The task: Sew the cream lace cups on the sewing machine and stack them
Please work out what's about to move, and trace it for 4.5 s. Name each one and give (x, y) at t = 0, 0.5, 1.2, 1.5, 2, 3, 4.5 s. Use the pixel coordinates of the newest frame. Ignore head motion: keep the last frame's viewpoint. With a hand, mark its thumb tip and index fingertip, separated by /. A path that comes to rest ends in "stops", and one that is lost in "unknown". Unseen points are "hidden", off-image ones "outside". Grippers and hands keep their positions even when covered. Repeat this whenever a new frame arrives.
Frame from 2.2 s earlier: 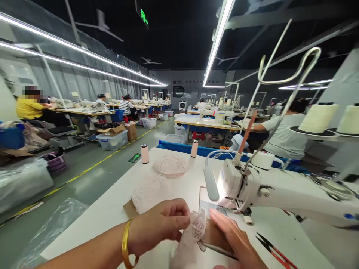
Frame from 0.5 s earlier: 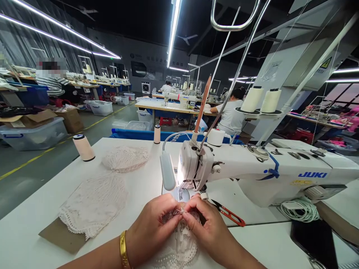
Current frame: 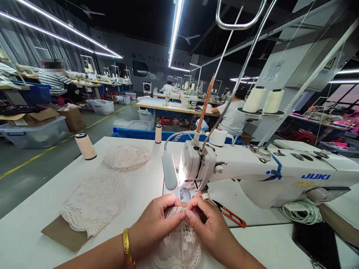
cream lace cup: (178, 239) (180, 240) (181, 235) (181, 234) (182, 229) (181, 204) (181, 209)
left hand: (188, 211)/(182, 218) (179, 204)/(180, 211) (177, 207)/(181, 214) (177, 206)/(180, 212) (178, 250)/(178, 227) (182, 214)/(177, 215) (184, 207)/(179, 218)
right hand: (188, 210)/(188, 218) (187, 205)/(188, 208) (192, 203)/(184, 207) (194, 203)/(185, 203) (188, 229)/(185, 213) (191, 200)/(189, 208) (185, 214)/(185, 211)

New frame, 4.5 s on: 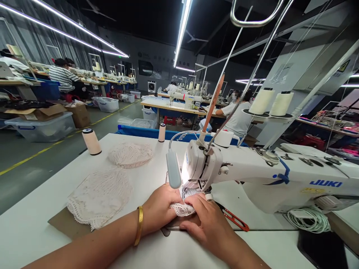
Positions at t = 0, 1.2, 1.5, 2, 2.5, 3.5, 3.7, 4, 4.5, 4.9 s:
cream lace cup: (183, 208) (185, 201) (186, 200) (183, 194) (183, 194) (184, 224) (186, 221) (188, 218) (185, 205) (185, 201)
left hand: (186, 205)/(180, 216) (178, 207)/(180, 217) (177, 208)/(181, 216) (176, 197)/(176, 208) (178, 197)/(179, 205) (179, 214)/(175, 226) (179, 218)/(176, 231) (179, 216)/(180, 222) (178, 224)/(176, 240) (176, 214)/(177, 228)
right hand: (186, 212)/(186, 210) (198, 215)/(187, 216) (199, 213)/(187, 212) (201, 208)/(186, 202) (200, 205)/(185, 195) (196, 217)/(188, 223) (198, 213)/(192, 223) (200, 210)/(192, 217) (195, 224)/(186, 234) (198, 218)/(186, 222)

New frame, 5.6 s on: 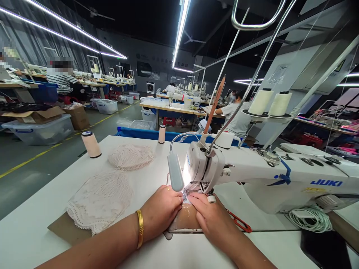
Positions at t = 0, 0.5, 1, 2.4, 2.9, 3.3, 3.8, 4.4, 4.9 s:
cream lace cup: (185, 197) (167, 214) (161, 233) (177, 231) (179, 232) (178, 232) (180, 225) (181, 214) (182, 211)
left hand: (179, 201)/(182, 208) (170, 195)/(166, 203) (168, 207)/(166, 210) (184, 210)/(180, 220) (187, 216)/(191, 216) (183, 208)/(176, 217) (179, 204)/(181, 217) (180, 203)/(180, 215) (181, 201)/(183, 210)
right hand: (204, 212)/(186, 201) (193, 213)/(180, 211) (178, 232)/(172, 241) (187, 210)/(187, 212) (190, 210)/(190, 219) (190, 208)/(192, 218) (191, 207)/(189, 215) (198, 207)/(187, 208) (197, 205)/(187, 205)

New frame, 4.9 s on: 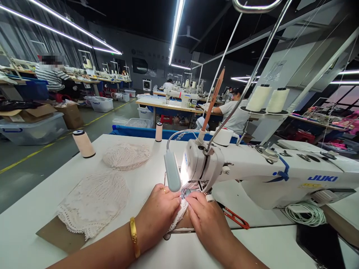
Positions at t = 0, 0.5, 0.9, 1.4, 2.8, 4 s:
cream lace cup: (179, 211) (181, 206) (177, 202) (171, 203) (173, 200) (185, 200)
left hand: (179, 201)/(180, 209) (170, 208)/(175, 215) (173, 203)/(178, 210) (178, 215)/(176, 232) (173, 193)/(172, 201) (176, 215)/(176, 226)
right hand: (195, 204)/(185, 204) (189, 205)/(187, 214) (188, 200)/(187, 210) (195, 215)/(186, 222) (186, 215)/(182, 215) (197, 221)/(183, 221)

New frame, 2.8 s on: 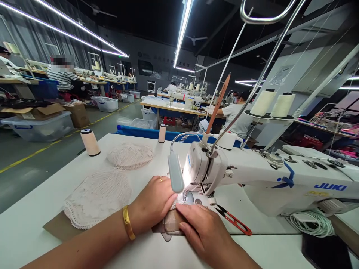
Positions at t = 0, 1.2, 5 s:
cream lace cup: (175, 202) (187, 202) (129, 157)
left hand: (175, 194)/(173, 202) (177, 217)/(177, 227) (120, 147)/(117, 142)
right hand: (187, 217)/(183, 217) (198, 224)/(184, 223) unknown

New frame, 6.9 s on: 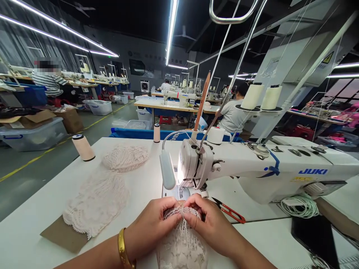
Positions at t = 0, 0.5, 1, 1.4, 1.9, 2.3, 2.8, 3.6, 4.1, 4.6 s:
cream lace cup: (182, 239) (182, 239) (183, 239) (184, 239) (184, 238) (185, 236) (187, 232) (187, 230) (185, 221) (186, 202)
left hand: (184, 214)/(173, 222) (184, 214)/(178, 216) (183, 214)/(178, 214) (185, 215)/(181, 210) (181, 208)/(174, 215) (179, 203)/(179, 217) (177, 208)/(178, 215) (177, 208)/(178, 215) (173, 235)/(174, 232) (173, 208)/(174, 208)
right hand: (184, 213)/(185, 213) (184, 211)/(184, 212) (186, 210)/(187, 217) (186, 211)/(187, 219) (188, 206)/(189, 212) (188, 202)/(187, 206) (193, 203)/(184, 208) (193, 200)/(184, 200) (185, 237)/(185, 222) (191, 196)/(188, 202)

